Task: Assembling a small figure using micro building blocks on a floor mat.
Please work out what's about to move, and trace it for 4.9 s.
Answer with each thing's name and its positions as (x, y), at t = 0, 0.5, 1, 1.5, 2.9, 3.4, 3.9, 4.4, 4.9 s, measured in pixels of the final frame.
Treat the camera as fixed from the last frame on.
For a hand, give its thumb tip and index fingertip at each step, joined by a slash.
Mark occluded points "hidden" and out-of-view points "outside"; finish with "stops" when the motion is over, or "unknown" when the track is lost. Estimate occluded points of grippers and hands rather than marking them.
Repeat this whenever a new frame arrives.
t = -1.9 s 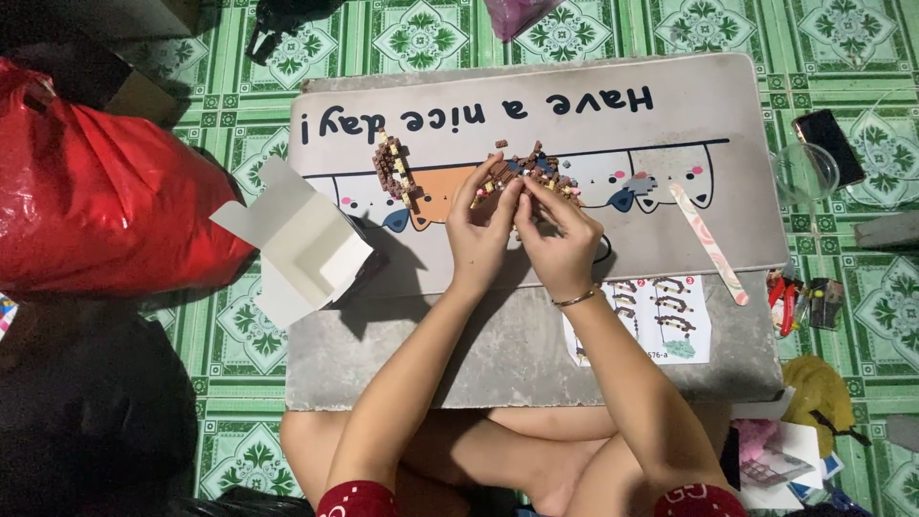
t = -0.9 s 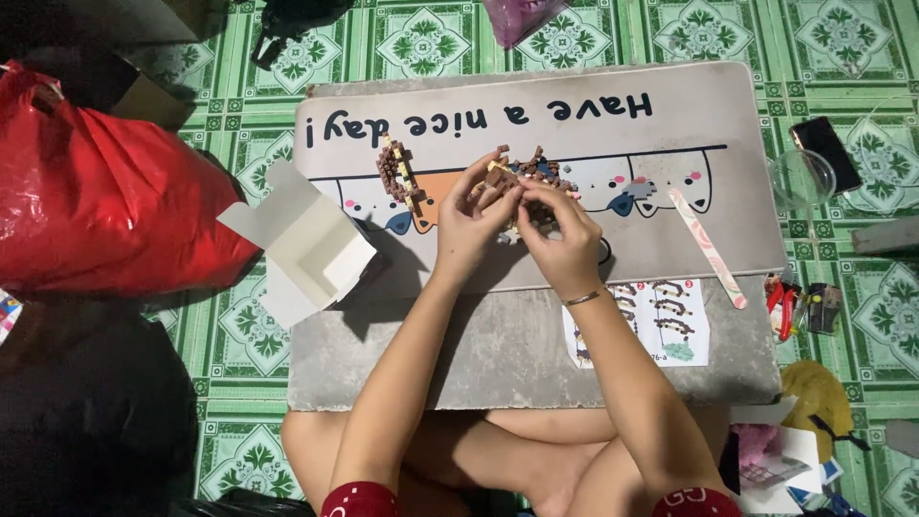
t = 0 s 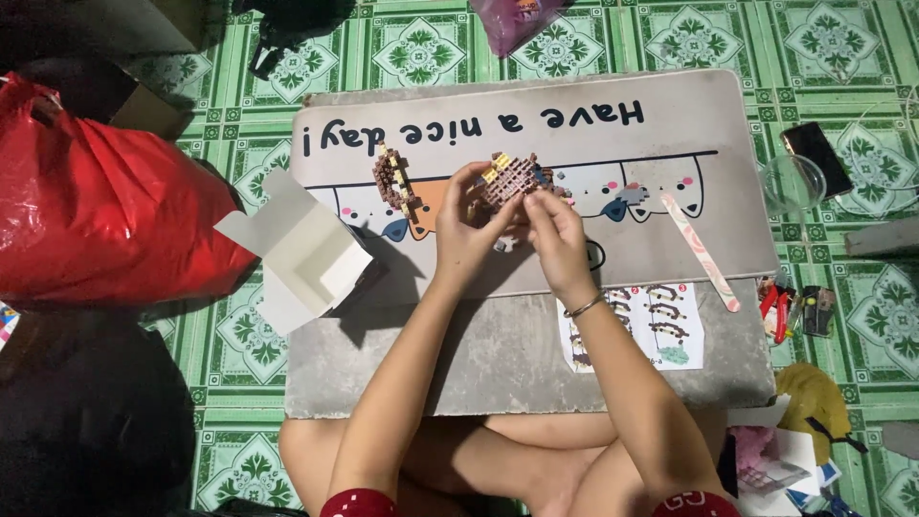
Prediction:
right hand: (523, 196)/(506, 194) (526, 203)/(515, 194) (520, 204)/(516, 196) (534, 206)/(530, 198) (511, 220)/(514, 217) (513, 217)/(516, 214) stops

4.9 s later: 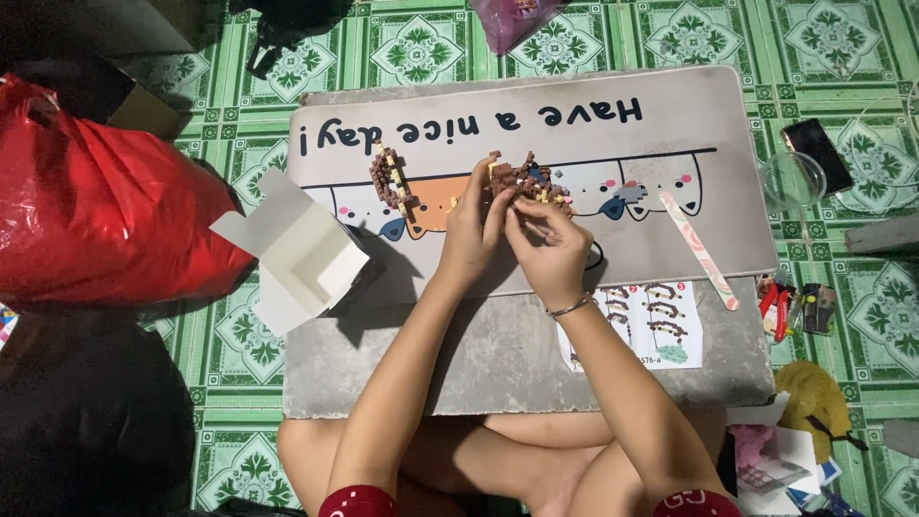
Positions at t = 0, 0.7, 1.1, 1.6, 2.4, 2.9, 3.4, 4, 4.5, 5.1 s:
brown micro-block assembly: (504, 181) (509, 187) (490, 184) (503, 186) (503, 195) (504, 196) (489, 187) (490, 196) (488, 190) (499, 194)
brown and yellow rounded micro-block section: hidden hidden (523, 183) (601, 159) (615, 172) stops
left hand: (513, 196)/(493, 158) (515, 199)/(496, 163) (471, 181)/(477, 155) (484, 178)/(500, 171) (523, 196)/(520, 186) (517, 196)/(519, 190) (493, 182)/(494, 178) (509, 189)/(499, 185) (497, 186)/(491, 180) (506, 196)/(504, 183)
right hand: (511, 214)/(516, 206) (520, 210)/(524, 203) (539, 203)/(543, 197) (615, 168)/(632, 156) (520, 196)/(527, 195) (554, 226)/(548, 214) unknown

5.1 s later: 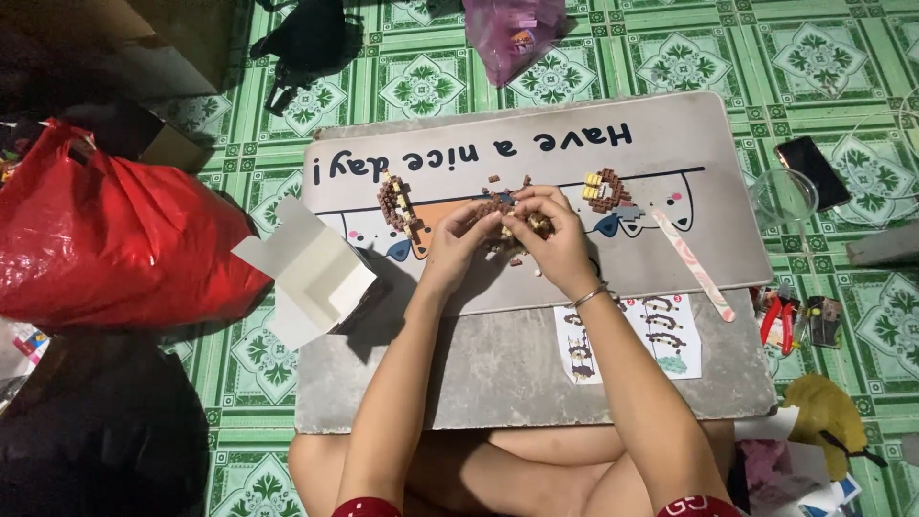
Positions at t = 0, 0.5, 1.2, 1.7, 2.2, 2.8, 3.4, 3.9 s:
brown micro-block assembly: (495, 213) (477, 206) (495, 206) (500, 205) (480, 195) (501, 203) (506, 215) (507, 216)
left hand: (502, 214)/(500, 202) (485, 204)/(481, 189) (504, 219)/(492, 195) (507, 220)/(500, 202) (492, 209)/(483, 192) (498, 212)/(497, 201) (505, 220)/(499, 206) (503, 219)/(497, 209)
right hand: (505, 219)/(516, 216) (525, 205)/(530, 201) (505, 233)/(512, 227) (508, 225)/(516, 218) (508, 229)/(516, 224) (505, 227)/(510, 220) (517, 220)/(518, 204) (519, 220)/(520, 205)

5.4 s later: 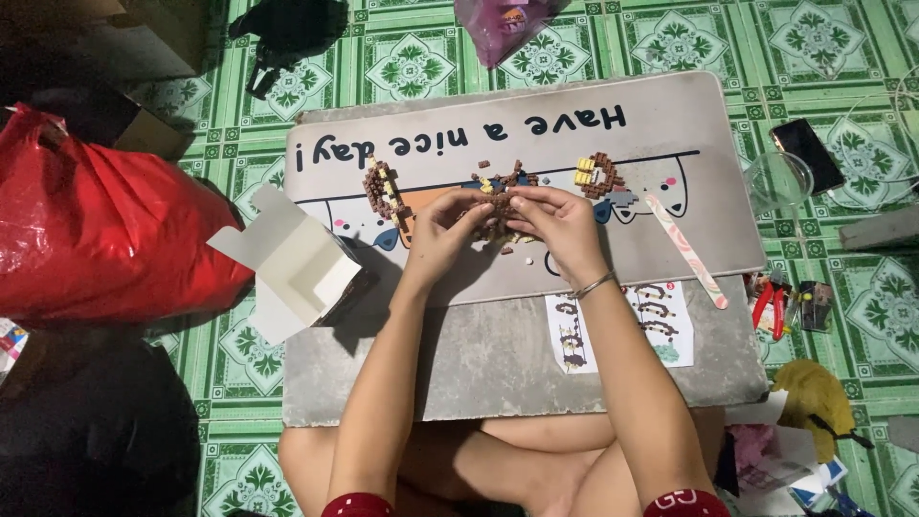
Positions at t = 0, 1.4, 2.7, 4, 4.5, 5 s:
brown micro-block assembly: (501, 203) (490, 189) (492, 190) (490, 187) (495, 194) (498, 200)
left hand: (491, 206)/(488, 194) (492, 201)/(490, 192) (492, 199)/(489, 190) (478, 193)/(482, 185) (490, 199)/(489, 186) (490, 206)/(493, 188)

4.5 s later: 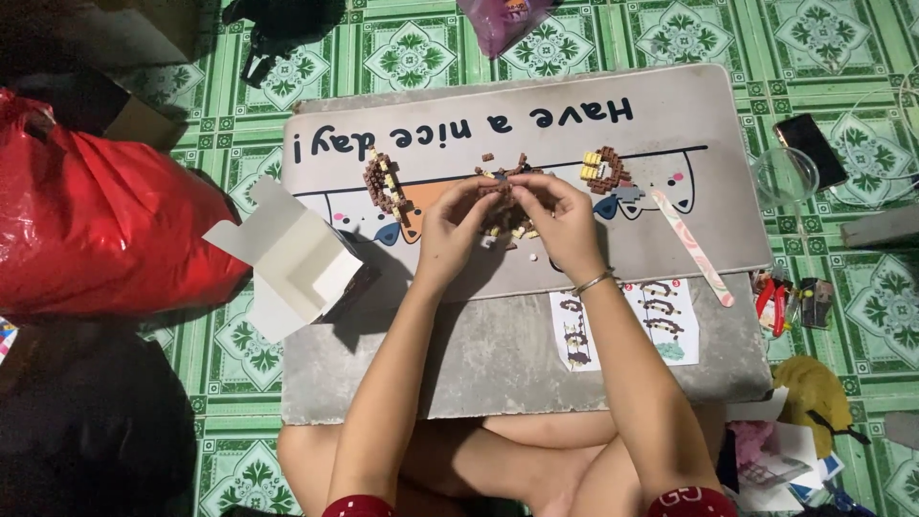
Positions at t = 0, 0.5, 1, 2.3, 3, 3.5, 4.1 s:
right hand: (512, 190)/(508, 177) (513, 192)/(507, 183) (512, 197)/(509, 188) (521, 194)/(517, 187) (523, 191)/(523, 180) (511, 200)/(508, 187) (504, 214)/(505, 194)

